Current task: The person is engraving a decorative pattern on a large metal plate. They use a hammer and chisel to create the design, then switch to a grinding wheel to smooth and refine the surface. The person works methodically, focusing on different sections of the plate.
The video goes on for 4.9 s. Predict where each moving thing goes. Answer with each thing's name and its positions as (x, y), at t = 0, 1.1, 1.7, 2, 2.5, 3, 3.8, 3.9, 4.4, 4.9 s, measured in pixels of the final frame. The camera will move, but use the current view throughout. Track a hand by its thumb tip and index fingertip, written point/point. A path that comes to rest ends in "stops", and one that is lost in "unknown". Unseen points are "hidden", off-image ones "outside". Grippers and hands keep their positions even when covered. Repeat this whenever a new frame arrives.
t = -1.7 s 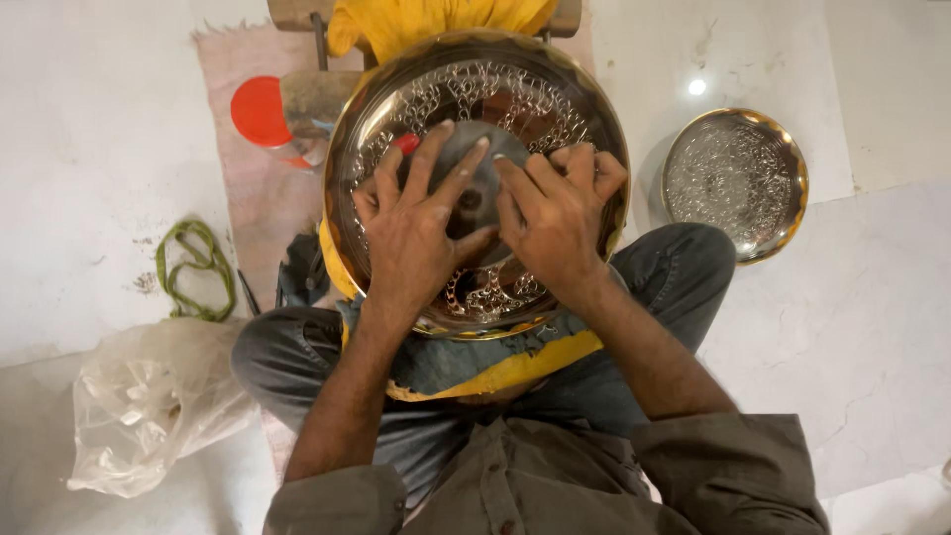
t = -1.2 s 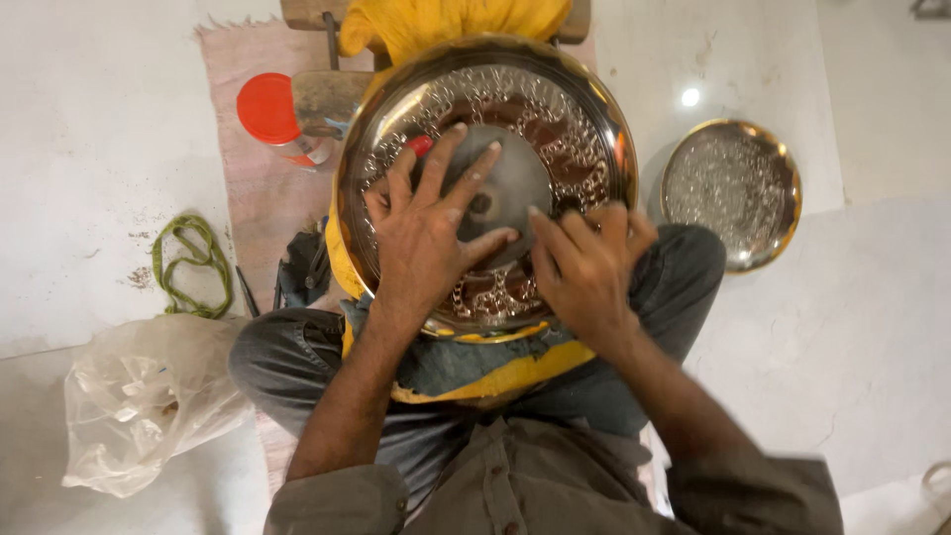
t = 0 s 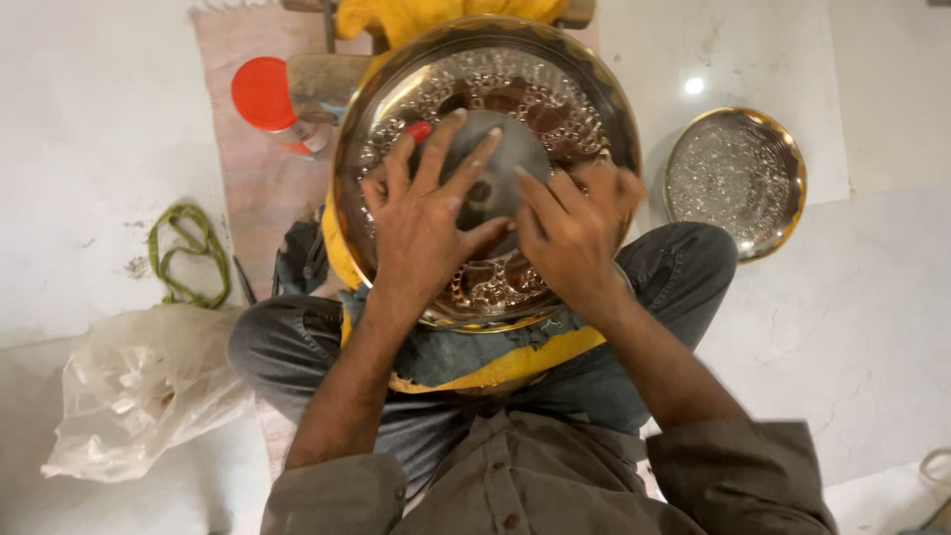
left hand: (502, 236)/(497, 141) (504, 231)/(497, 138) (506, 229)/(495, 136) (508, 236)/(499, 142) (501, 234)/(498, 140) (505, 232)/(496, 139) (536, 265)/(529, 234) (528, 261)/(525, 240) (500, 254)/(517, 241) (513, 258)/(516, 239)
right hand: (528, 208)/(525, 183) (523, 201)/(519, 180) (529, 207)/(526, 182) (534, 215)/(529, 184) (529, 206)/(525, 185) (522, 197)/(516, 172) (536, 261)/(519, 261) (531, 265)/(517, 264) (534, 264)/(517, 255) (527, 268)/(516, 251)

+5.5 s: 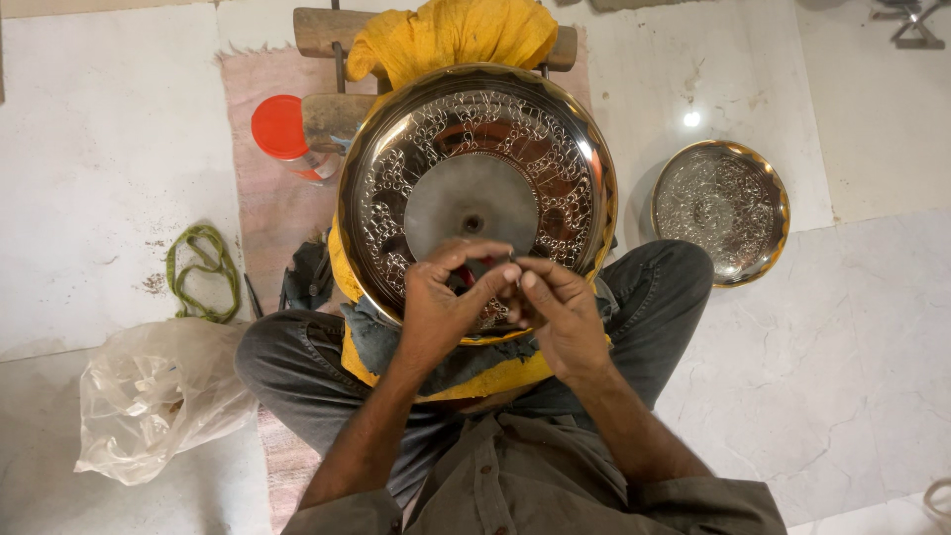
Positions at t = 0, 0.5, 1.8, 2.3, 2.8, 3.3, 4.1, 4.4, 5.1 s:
small metal engraving chisel: (514, 269) (552, 241) (547, 250) (539, 243) (533, 235) (545, 260) (531, 221) (534, 242) (529, 249)
left hand: (516, 274)/(506, 244) (499, 274)/(490, 172) (508, 270)/(486, 171) (502, 271)/(485, 173) (500, 268)/(485, 171) (503, 264)/(482, 166) (502, 266)/(484, 170) (502, 274)/(487, 178) (496, 273)/(482, 182)
right hand: (532, 277)/(515, 264) (537, 229)/(534, 212) (533, 228)/(532, 213) (528, 227)/(528, 212) (525, 229)/(526, 209) (528, 234)/(528, 216) (524, 227)/(524, 208) (523, 232)/(523, 215) (522, 246)/(524, 226)

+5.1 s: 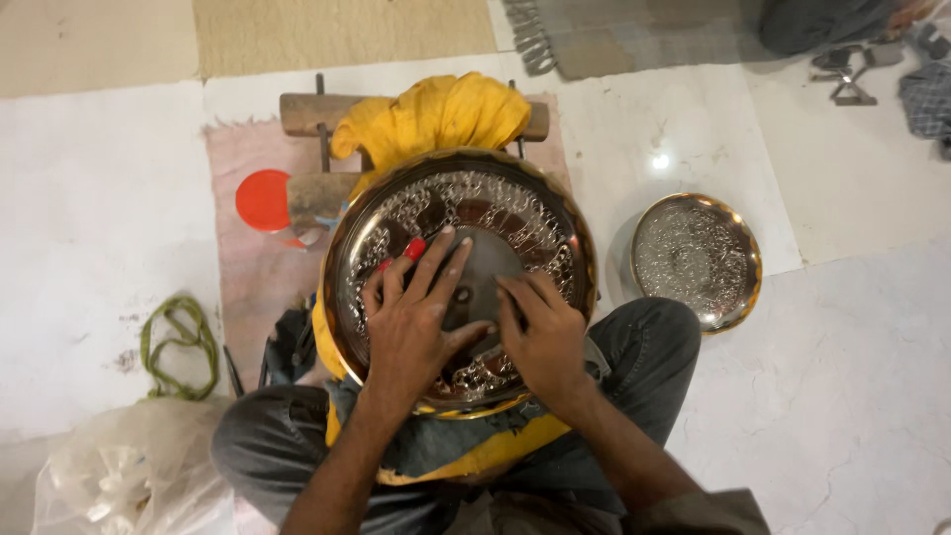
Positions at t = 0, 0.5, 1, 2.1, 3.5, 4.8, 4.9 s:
small metal engraving chisel: (516, 309) (514, 317) (524, 323) (524, 320) (537, 325) (532, 320) (537, 332)

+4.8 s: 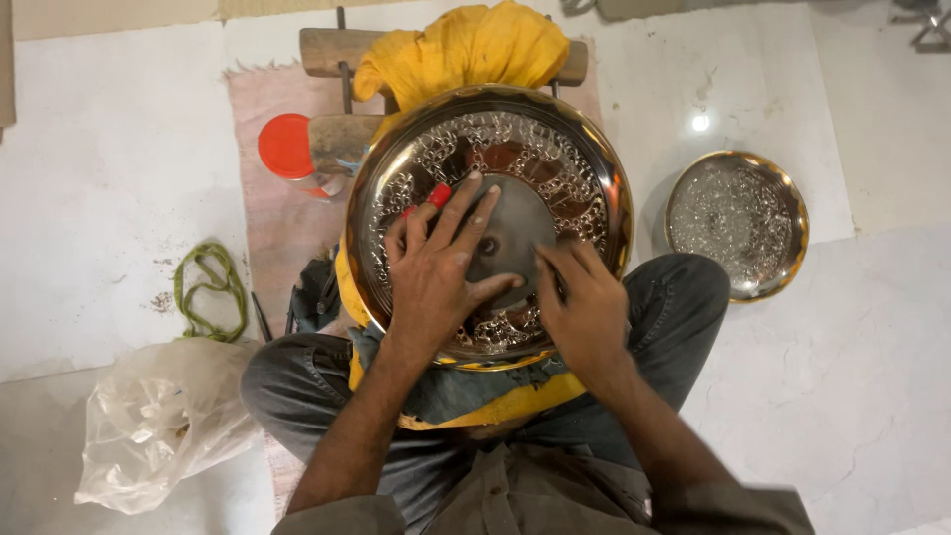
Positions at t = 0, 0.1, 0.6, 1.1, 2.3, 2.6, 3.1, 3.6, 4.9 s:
small metal engraving chisel: (556, 278) (561, 291) (542, 255) (560, 296) (540, 248) (545, 263) (544, 263) (558, 284) (556, 272)

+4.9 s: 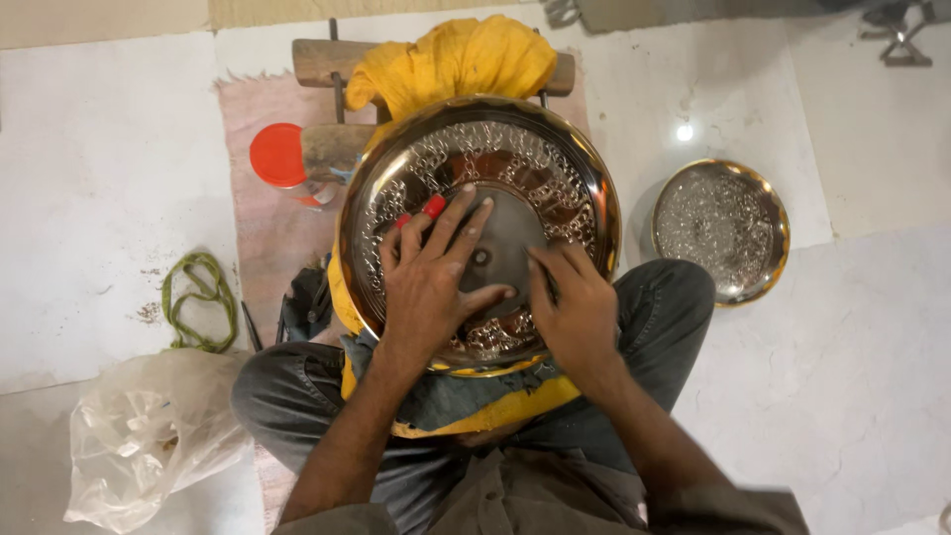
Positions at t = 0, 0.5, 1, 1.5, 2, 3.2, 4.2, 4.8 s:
small metal engraving chisel: (547, 278) (547, 278) (531, 257) (559, 297) (535, 263) (540, 267) (535, 250) (551, 278)

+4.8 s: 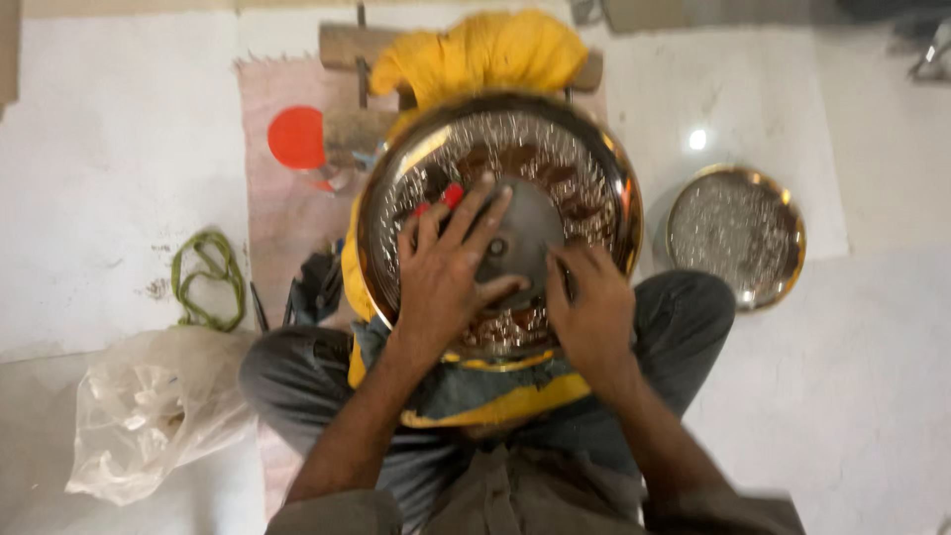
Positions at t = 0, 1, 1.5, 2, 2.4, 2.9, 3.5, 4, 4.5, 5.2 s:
small metal engraving chisel: (565, 276) (572, 288) (550, 253) (551, 258) (561, 279) (565, 279) (563, 280) (562, 280) (544, 249) (544, 248)

